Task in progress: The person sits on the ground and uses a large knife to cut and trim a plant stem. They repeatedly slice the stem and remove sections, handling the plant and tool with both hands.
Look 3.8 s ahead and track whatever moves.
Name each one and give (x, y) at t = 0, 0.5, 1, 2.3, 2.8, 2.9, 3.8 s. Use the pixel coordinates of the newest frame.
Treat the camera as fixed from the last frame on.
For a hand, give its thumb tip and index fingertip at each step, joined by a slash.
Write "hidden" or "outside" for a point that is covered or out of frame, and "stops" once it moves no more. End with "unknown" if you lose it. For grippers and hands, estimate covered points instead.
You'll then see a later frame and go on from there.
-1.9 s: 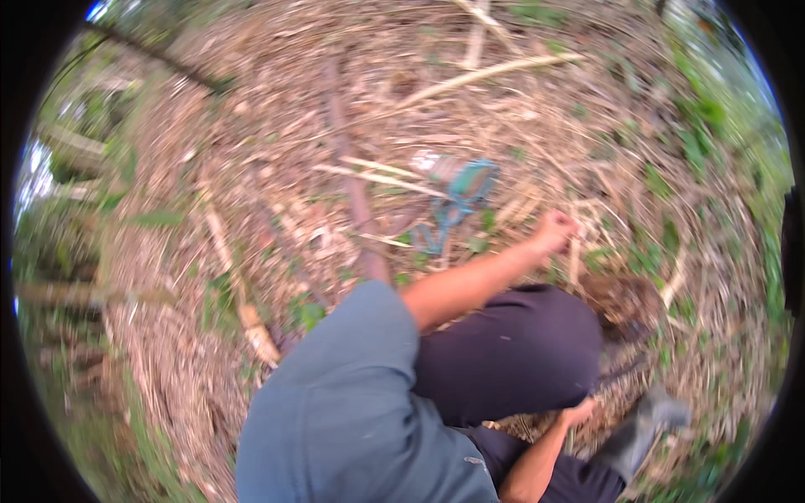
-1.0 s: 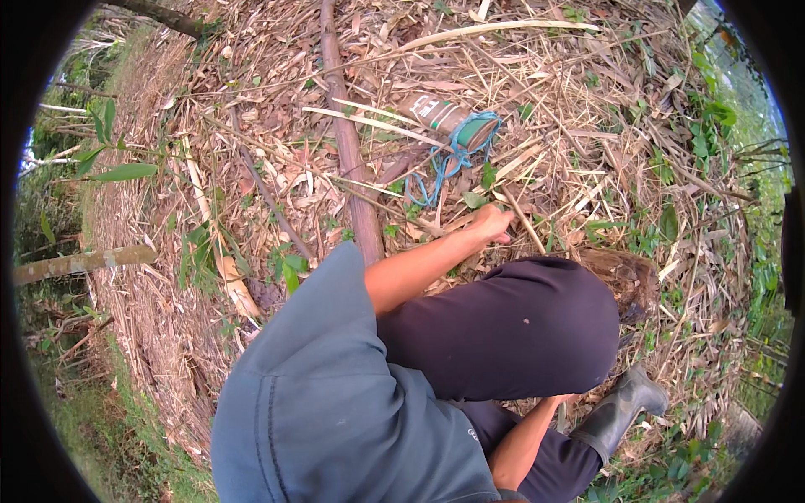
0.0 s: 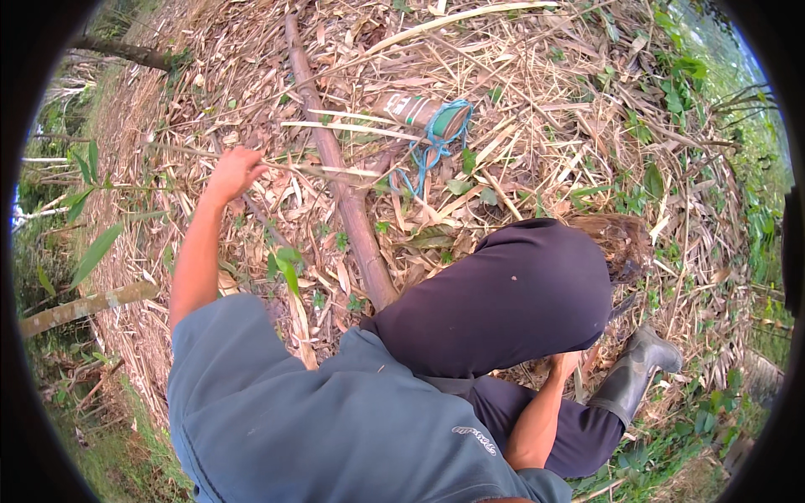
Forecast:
large knife with perforated blade and wooden handle: (606, 322) (590, 331) (610, 339) (689, 311) (678, 305) (718, 336) (687, 333)
long thin green bamboo branch: (258, 163) hidden hidden (705, 257) (763, 226) (763, 223) (728, 184)
left hand: (264, 167)/(255, 163) outside unknown
right hand: (562, 331)/(570, 343) (560, 337)/(570, 346) (582, 343)/(581, 343) (648, 336)/(659, 339) (644, 327)/(645, 328) (677, 344)/(678, 345) (646, 346)/(654, 348)

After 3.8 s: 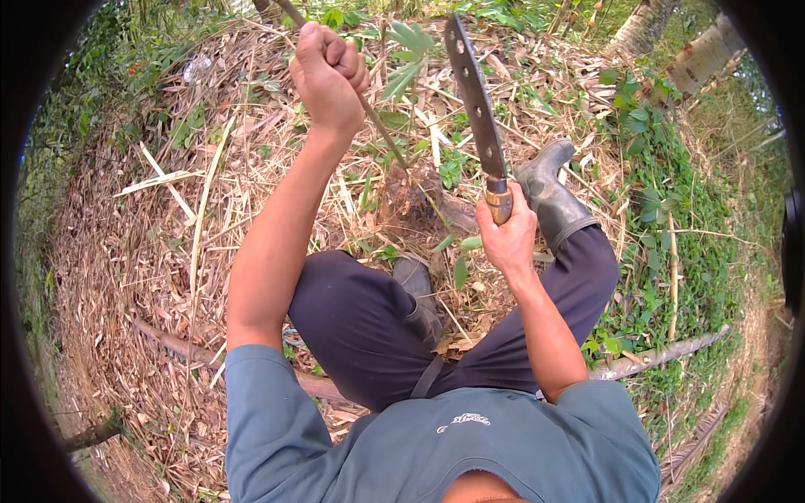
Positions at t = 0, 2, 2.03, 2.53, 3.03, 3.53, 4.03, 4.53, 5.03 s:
large knife with perforated blade and wooden handle: (489, 153) (478, 143) (470, 173) (492, 130) (462, 167) (448, 180) (431, 162) (427, 163) (449, 167)
long thin green bamboo branch: (352, 88) (317, 78) (317, 78) (318, 86) (268, 116) (304, 203) (296, 220) (350, 224) (330, 241)
left hand: (303, 24)/(328, 61) (277, 39)/(307, 63) (279, 38)/(308, 62) (266, 40)/(293, 63) (219, 97)/(241, 109) (268, 198)/(279, 198) (281, 211)/(261, 248) (386, 201)/(389, 201) (394, 192)/(384, 195)
right hand: (481, 203)/(491, 192) (467, 197)/(482, 172) (462, 205)/(474, 181) (468, 183)/(480, 169) (464, 210)/(467, 207) (461, 222)/(470, 210) (449, 203)/(457, 189) (443, 207)/(451, 196) (457, 208)/(466, 200)

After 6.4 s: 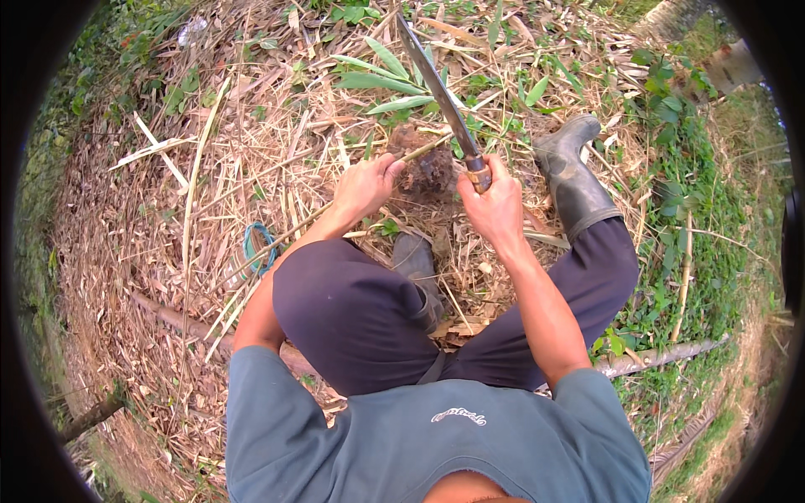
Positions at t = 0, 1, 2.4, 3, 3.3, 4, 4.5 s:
large knife with perforated blade and wooden handle: (462, 135) (494, 111) (483, 104) (461, 117) (447, 132) (446, 135) (449, 141)
right hand: (464, 177)/(476, 171) (476, 152)/(485, 148) (468, 150)/(475, 146) (467, 156)/(471, 148) (465, 168)/(472, 160) (464, 175)/(474, 168) (464, 180)/(471, 168)

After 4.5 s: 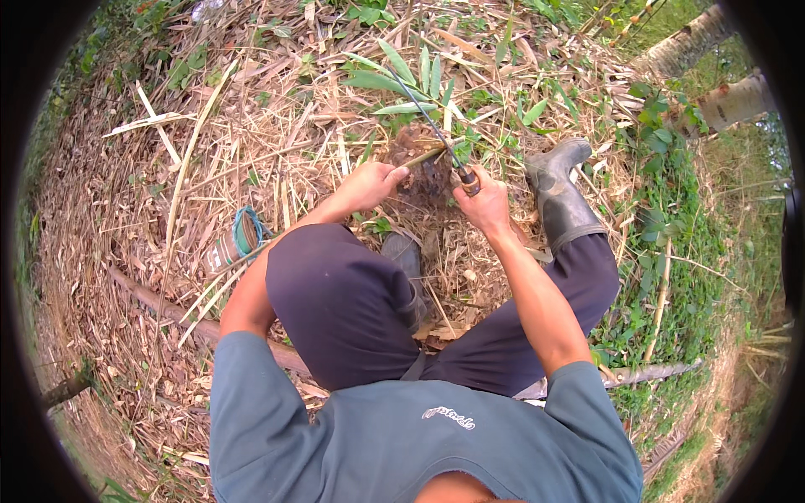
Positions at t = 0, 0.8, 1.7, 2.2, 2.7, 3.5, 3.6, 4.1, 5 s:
large knife with perforated blade and wooden handle: (448, 148) (458, 138) (447, 142) (467, 149) (474, 137) (467, 135) (484, 130) (447, 141) (475, 163)
long thin green bamboo branch: (324, 210) (320, 212) (316, 216) (322, 204) (322, 205) (321, 211) (320, 213) (319, 209) (331, 9)
left hand: (404, 170)/(388, 184) (401, 168)/(384, 185) (402, 170)/(383, 181) (398, 172)/(381, 173) (398, 173)/(381, 175) (407, 173)/(390, 188) (406, 174)/(388, 191) (405, 170)/(386, 183) (347, 61)/(284, 27)
right hand: (459, 187)/(466, 176) (459, 182)/(465, 180) (461, 182)/(465, 179) (471, 196)/(478, 195) (464, 183)/(474, 179) (461, 183)/(466, 179) (469, 174)/(478, 173) (462, 186)/(471, 180) (451, 191)/(450, 196)

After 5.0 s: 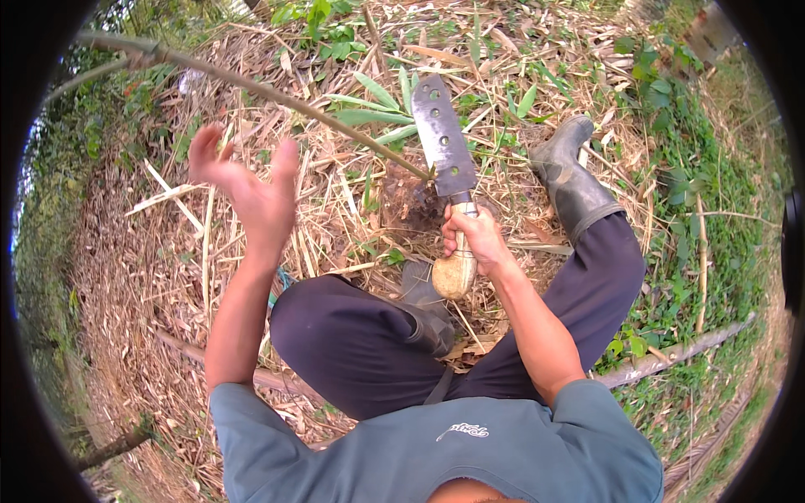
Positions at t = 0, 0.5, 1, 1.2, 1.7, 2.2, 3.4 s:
large knife with perforated blade and wooden handle: (454, 182) (456, 191) (504, 206) (506, 215) (498, 211) stops
long thin green bamboo branch: (258, 88) (383, 36) (303, 43) (293, 45) (318, 73) (345, 90) (318, 78)
left hand: (287, 133)/(228, 116) (397, 13)/(389, 87) outside/(307, 48) (288, 22)/(306, 63) (306, 29)/(317, 78) (337, 48)/(341, 83) (321, 54)/(325, 88)
right hand: (446, 213)/(447, 218) (442, 229)/(440, 223) (491, 232)/(502, 235) (487, 231)/(510, 224) (409, 154)/(421, 165) (414, 157)/(418, 172) (411, 159)/(414, 171)

